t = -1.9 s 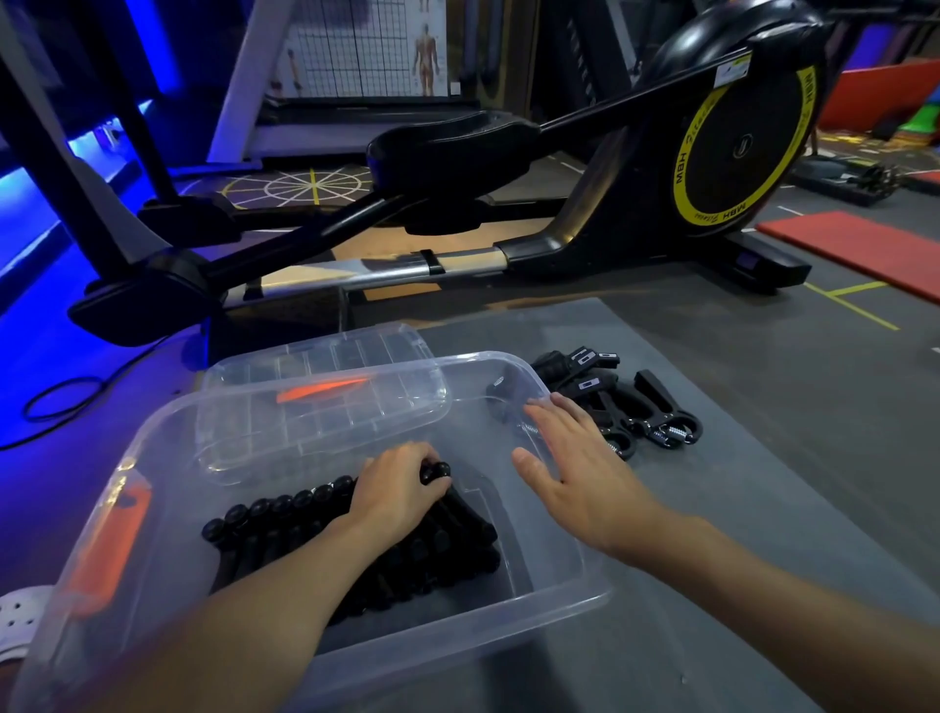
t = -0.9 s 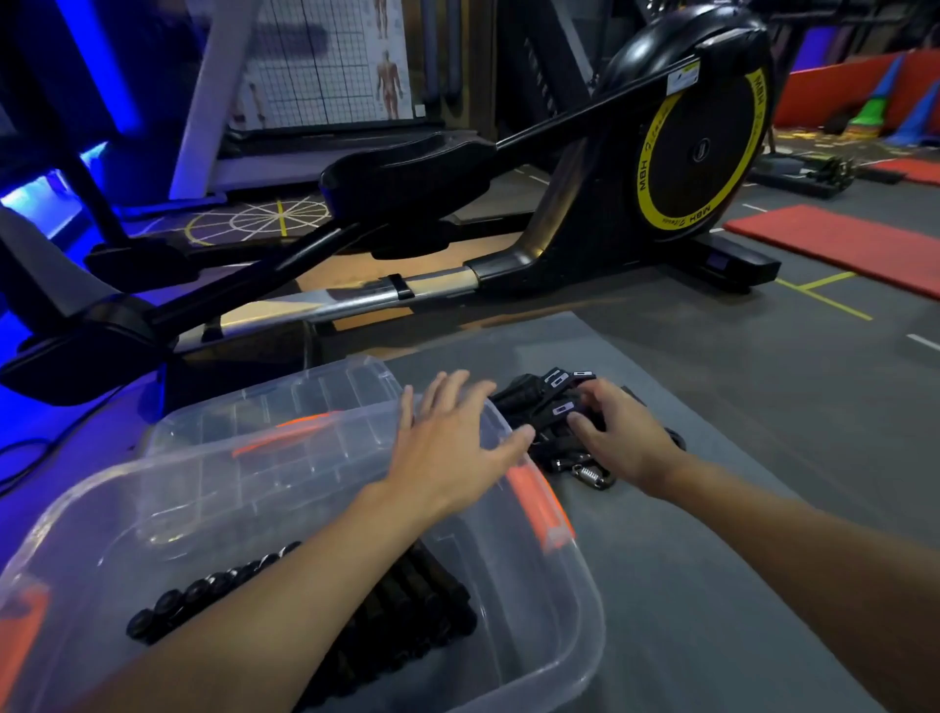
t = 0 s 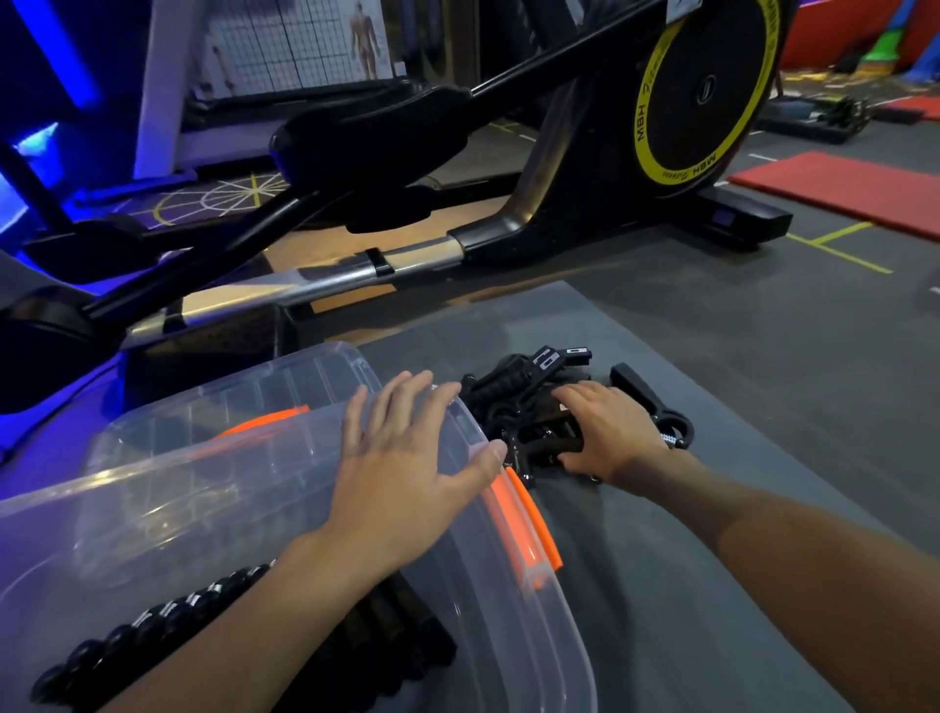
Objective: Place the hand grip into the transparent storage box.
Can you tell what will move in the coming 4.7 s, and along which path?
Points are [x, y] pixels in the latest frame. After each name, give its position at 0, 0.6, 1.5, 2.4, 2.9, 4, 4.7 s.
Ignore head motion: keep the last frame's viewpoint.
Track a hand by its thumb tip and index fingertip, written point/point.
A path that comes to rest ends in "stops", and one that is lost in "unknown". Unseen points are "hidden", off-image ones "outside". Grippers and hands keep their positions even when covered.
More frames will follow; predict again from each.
black hand grip: [558, 431] [529, 351] [421, 555] [432, 572] [439, 591] stops
black hand grip: hidden hidden hidden hidden hidden [540, 452] [608, 520]
left hand: [495, 440]/[460, 377] [490, 389]/[476, 335] [388, 516]/[386, 506] [400, 508]/[399, 497] [491, 384]/[457, 364] [505, 405]/[477, 368] [577, 478]/[548, 432]
right hand: [561, 455]/[553, 392] [542, 387]/[604, 336] [455, 481]/[472, 421] [459, 475]/[464, 423] [495, 361]/[511, 338] [523, 466]/[540, 450] [627, 561]/[607, 482]

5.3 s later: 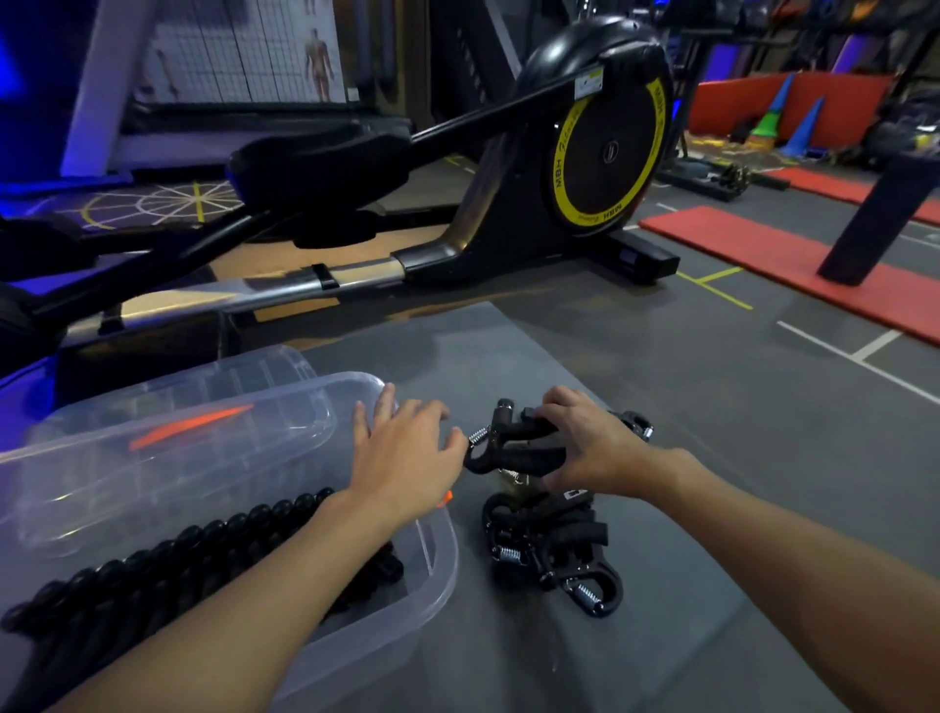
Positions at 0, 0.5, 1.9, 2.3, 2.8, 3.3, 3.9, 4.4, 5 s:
black hand grip: [514, 444] [390, 426] [355, 495] [364, 524] [362, 526] [361, 521] [370, 533] [366, 534] [359, 532]
left hand: [454, 423]/[447, 412] [394, 356]/[361, 400] [341, 458]/[329, 458] [383, 498]/[346, 475] [387, 537]/[345, 475] [393, 535]/[349, 473] [384, 562]/[347, 466] [365, 538]/[338, 480] [390, 548]/[358, 482]
right hand: [535, 485]/[531, 420] [421, 502]/[396, 361] [373, 445]/[390, 401] [373, 448]/[390, 402] [373, 450]/[391, 401] [371, 453]/[390, 402] [372, 453]/[393, 402] [363, 458]/[386, 404] [368, 461]/[386, 409]

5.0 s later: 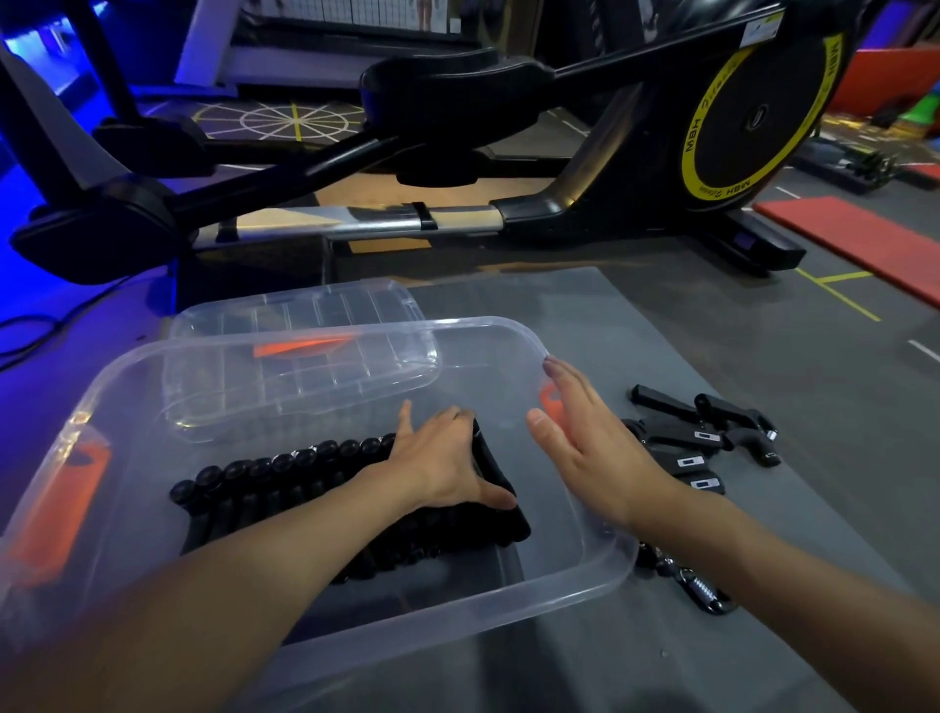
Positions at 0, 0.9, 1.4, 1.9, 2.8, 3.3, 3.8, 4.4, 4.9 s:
transparent storage box with orange latches: [331, 497] [331, 497] [331, 497] [331, 497] [329, 514] [339, 534] [357, 566] [380, 574] [417, 561]
left hand: [525, 499]/[483, 426] [525, 517]/[477, 418] [518, 516]/[473, 439] [495, 505]/[453, 406] [412, 366]/[410, 315] [371, 377]/[370, 330] [365, 401]/[353, 346] [357, 444]/[343, 348] [328, 459]/[264, 426]
right hand: [531, 409]/[544, 358] [532, 410]/[546, 356] [532, 408]/[546, 354] [531, 407]/[547, 354] [541, 437]/[553, 385] [552, 469]/[551, 413] [539, 494]/[595, 425] [502, 508]/[584, 434] [492, 445]/[530, 349]

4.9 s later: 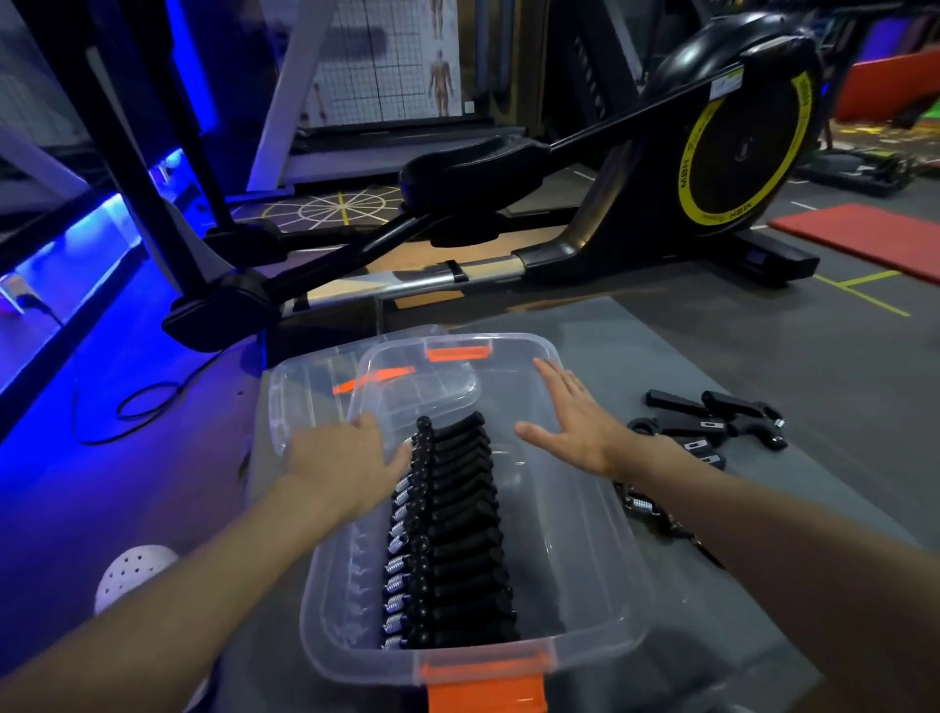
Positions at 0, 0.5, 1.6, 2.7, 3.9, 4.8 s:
transparent storage box with orange latches: [470, 507] [475, 477] stops
black hand grip: hidden [672, 493] [676, 493] [597, 350] [502, 463] hidden
left hand: [405, 437]/[360, 423] [622, 426]/[609, 389] [611, 435]/[612, 412] [571, 353]/[564, 321] [497, 432]/[496, 421] [614, 422]/[608, 400]
right hand: [515, 423]/[538, 356] [664, 457]/[690, 433] [674, 514]/[678, 454] [592, 374]/[602, 388] [534, 420]/[554, 373] [687, 498]/[704, 468]

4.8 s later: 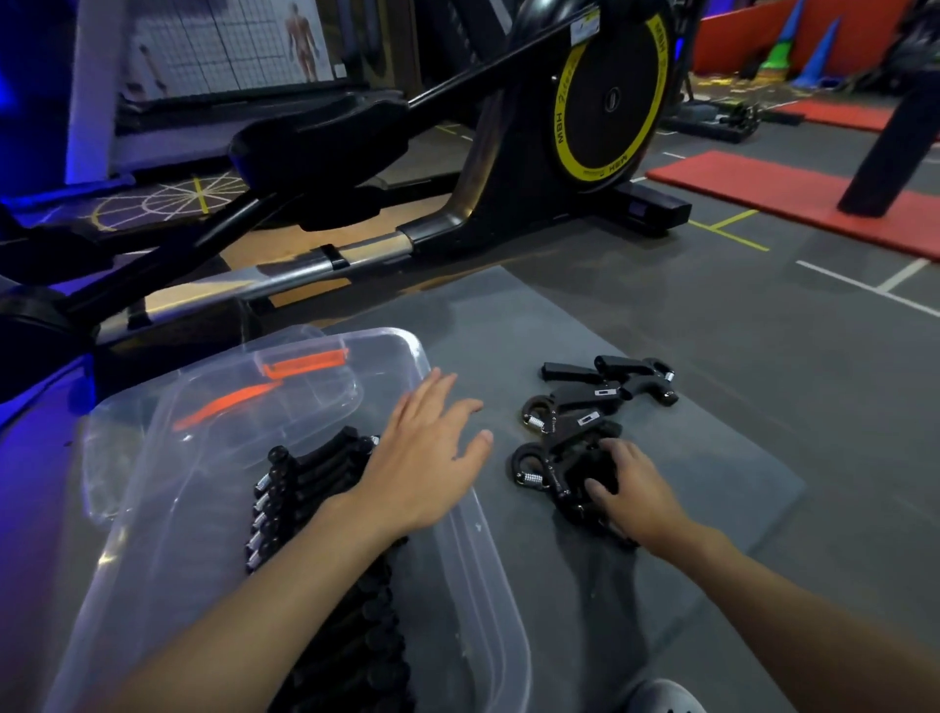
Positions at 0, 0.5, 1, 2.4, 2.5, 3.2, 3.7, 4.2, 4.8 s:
black hand grip: [558, 470] [554, 469] [555, 471] [347, 433] [364, 452] [386, 482] [371, 517] stops
left hand: [486, 425]/[482, 395] [482, 424]/[489, 398] [477, 424]/[488, 397] [348, 391]/[348, 368] [367, 411]/[367, 391] [390, 445]/[387, 436] [383, 411]/[386, 399] [498, 446]/[493, 430] [489, 441]/[497, 431]
right hand: [586, 481]/[601, 444] [575, 498]/[584, 434] [574, 498]/[589, 441] [399, 423]/[414, 376] [404, 421]/[415, 374] [404, 427]/[412, 368] [405, 426]/[415, 374] [592, 503]/[636, 480] [597, 517]/[632, 471]

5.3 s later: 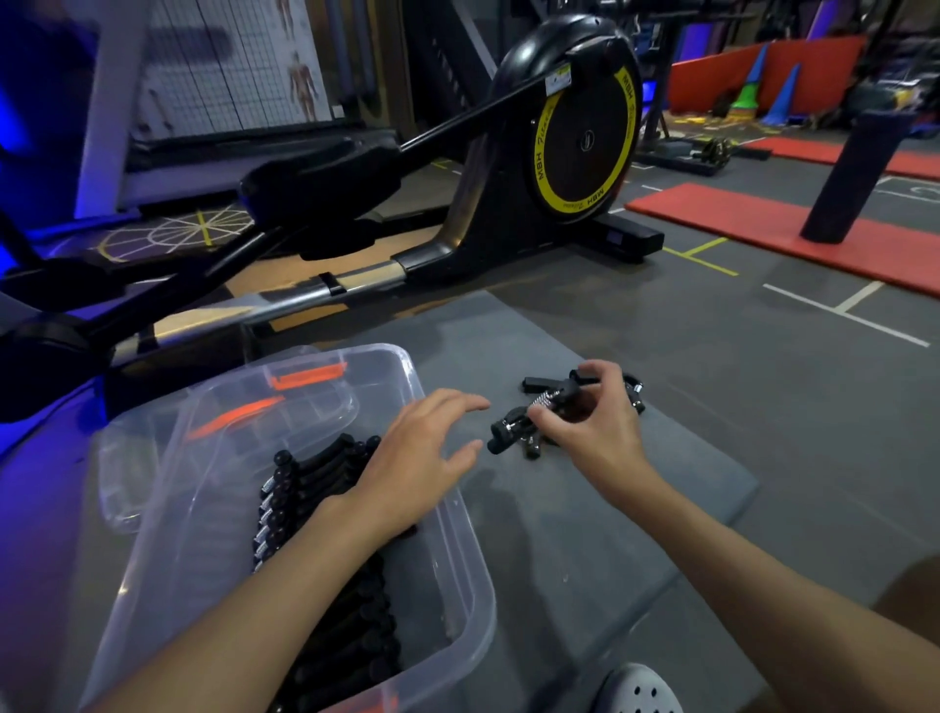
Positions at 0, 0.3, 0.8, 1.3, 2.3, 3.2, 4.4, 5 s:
black hand grip: [540, 412] [494, 390] [377, 439] [380, 571] [389, 605] [401, 607] stops
black hand grip: [543, 426] [543, 426] [543, 426] [543, 426] [543, 426] [544, 431] [530, 452] [482, 376]
left hand: [480, 441]/[489, 404] [469, 412]/[481, 375] [378, 402]/[376, 372] [378, 521]/[371, 504] [375, 563]/[370, 550] [456, 444]/[436, 386] [455, 444]/[437, 389] [426, 407]/[405, 371]
right hand: [532, 406]/[573, 366] [509, 353]/[549, 325] [442, 362]/[437, 363] [409, 453]/[425, 410] [409, 456]/[426, 412] [553, 453]/[576, 436] [520, 492]/[561, 461] [478, 431]/[526, 376]

